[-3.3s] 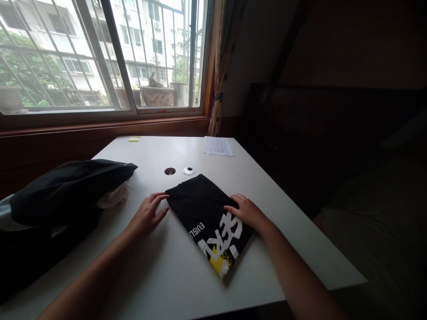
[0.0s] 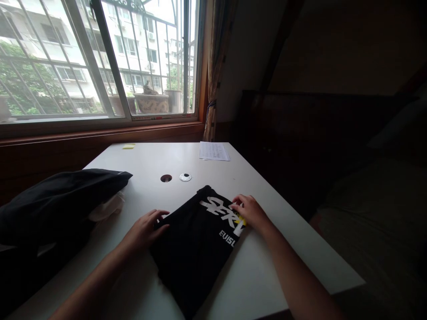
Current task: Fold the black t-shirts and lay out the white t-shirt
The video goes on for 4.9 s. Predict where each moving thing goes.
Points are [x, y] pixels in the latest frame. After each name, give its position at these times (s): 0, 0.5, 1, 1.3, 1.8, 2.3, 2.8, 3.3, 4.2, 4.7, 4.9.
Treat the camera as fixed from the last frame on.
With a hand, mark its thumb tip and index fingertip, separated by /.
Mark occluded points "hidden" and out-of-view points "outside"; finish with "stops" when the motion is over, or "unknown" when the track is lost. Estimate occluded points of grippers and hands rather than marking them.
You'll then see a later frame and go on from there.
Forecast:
folded black t-shirt with white and yellow print: [199, 242] [208, 241] [212, 234] [212, 234] [245, 216] [259, 211] [278, 214] [282, 214] [280, 213] [275, 211] [273, 211]
left hand: [168, 226]/[171, 216] [174, 233]/[178, 222] [177, 247]/[185, 235] [177, 250]/[187, 237] [176, 242]/[185, 237] [175, 241]/[185, 238] [174, 241]/[184, 239] [174, 241]/[184, 239] [173, 243]/[185, 241] stops
right hand: [234, 205]/[233, 204] [242, 201]/[248, 200] [228, 207]/[229, 190] [229, 212]/[228, 200] [255, 198]/[252, 193] [220, 213]/[219, 199] [234, 200]/[234, 191] [244, 205]/[235, 195] [237, 202]/[236, 194] [238, 199]/[236, 190] [235, 201]/[234, 190]

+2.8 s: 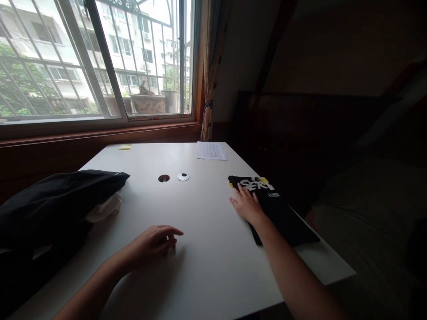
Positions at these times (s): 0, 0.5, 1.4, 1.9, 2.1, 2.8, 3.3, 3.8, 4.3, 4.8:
black Nike t-shirt: [60, 201] [60, 201] [60, 201] [60, 201] [60, 201] [66, 199] [105, 195] [166, 216] [210, 206] [213, 205]
left hand: [173, 240]/[183, 238] [173, 240]/[183, 238] [172, 242]/[184, 239] [172, 243]/[183, 239] [172, 244]/[183, 240] [67, 201]/[61, 191] [153, 217]/[160, 211] [189, 274]/[205, 265] [172, 233]/[180, 213] [161, 223]/[164, 225]
right hand: [231, 198]/[232, 189] [241, 203]/[232, 193] [235, 200]/[234, 192] [236, 197]/[233, 189] [233, 199]/[231, 188] [231, 199]/[225, 193] [226, 203]/[221, 199] [204, 229]/[194, 225] [250, 190]/[246, 184] [256, 188]/[253, 183]

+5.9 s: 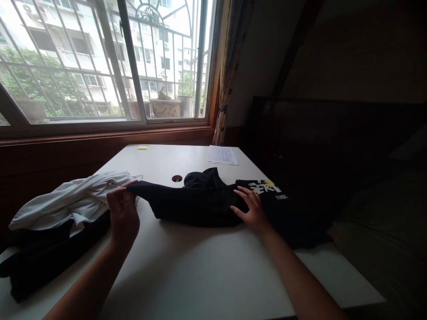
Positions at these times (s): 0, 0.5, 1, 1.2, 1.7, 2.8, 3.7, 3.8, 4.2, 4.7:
black Nike t-shirt: [193, 202] [187, 198] [193, 205] [192, 205] [185, 207] hidden [219, 235] [221, 233] [212, 240] [215, 235]
right hand: [235, 206]/[235, 192] [251, 202]/[246, 197] [259, 196]/[254, 189] [256, 195]/[254, 190] [223, 215]/[221, 198] unknown

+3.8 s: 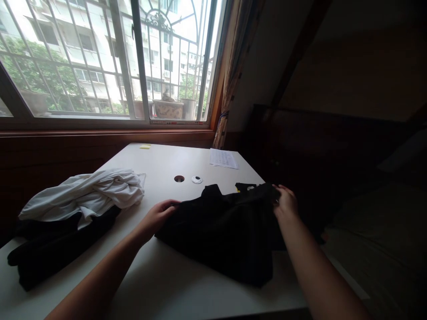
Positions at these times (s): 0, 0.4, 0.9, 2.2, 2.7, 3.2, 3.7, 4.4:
black Nike t-shirt: [223, 231] [216, 237] [218, 233] [196, 249] [208, 254] [196, 193] [198, 198] [204, 184]
left hand: [181, 207]/[183, 206] [182, 208]/[184, 207] [184, 218]/[188, 208] unknown
right hand: [275, 184]/[278, 183] [217, 201]/[213, 192] [230, 190]/[227, 190] [259, 213]/[258, 214] [289, 258]/[278, 255] [248, 145]/[249, 138] [226, 225]/[223, 231] [227, 184]/[214, 184]

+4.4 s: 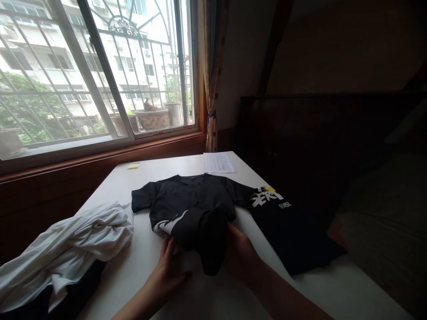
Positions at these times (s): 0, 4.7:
black Nike t-shirt: [197, 213] [205, 280]
left hand: [186, 268]/[177, 234] outside
right hand: [221, 217]/[207, 219] outside

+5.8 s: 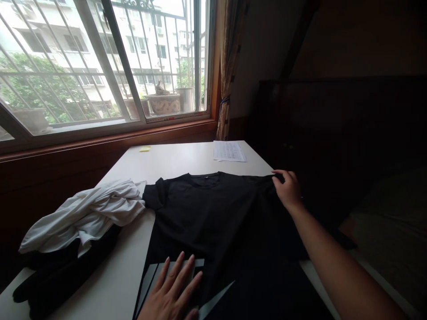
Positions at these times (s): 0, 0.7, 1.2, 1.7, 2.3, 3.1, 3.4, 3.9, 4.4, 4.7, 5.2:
black Nike t-shirt: [220, 240] [223, 242] [218, 238] [218, 240] [216, 240] [202, 238] [199, 238] [200, 237] [199, 236] [199, 238] [199, 242]
left hand: [197, 306]/[205, 274] [166, 192]/[165, 184] [153, 187]/[151, 186] [141, 196]/[141, 197] [142, 194]/[139, 197] [149, 185]/[150, 185] [172, 186]/[174, 179] [182, 188]/[180, 179] [178, 186]/[172, 178] [177, 189]/[171, 180] [176, 195]/[177, 187]
right hand: [275, 178]/[273, 173] [289, 197]/[289, 189] [291, 197]/[292, 188] [278, 202]/[276, 195] [291, 207]/[289, 202] [215, 195]/[220, 185] [213, 195]/[219, 184] unknown

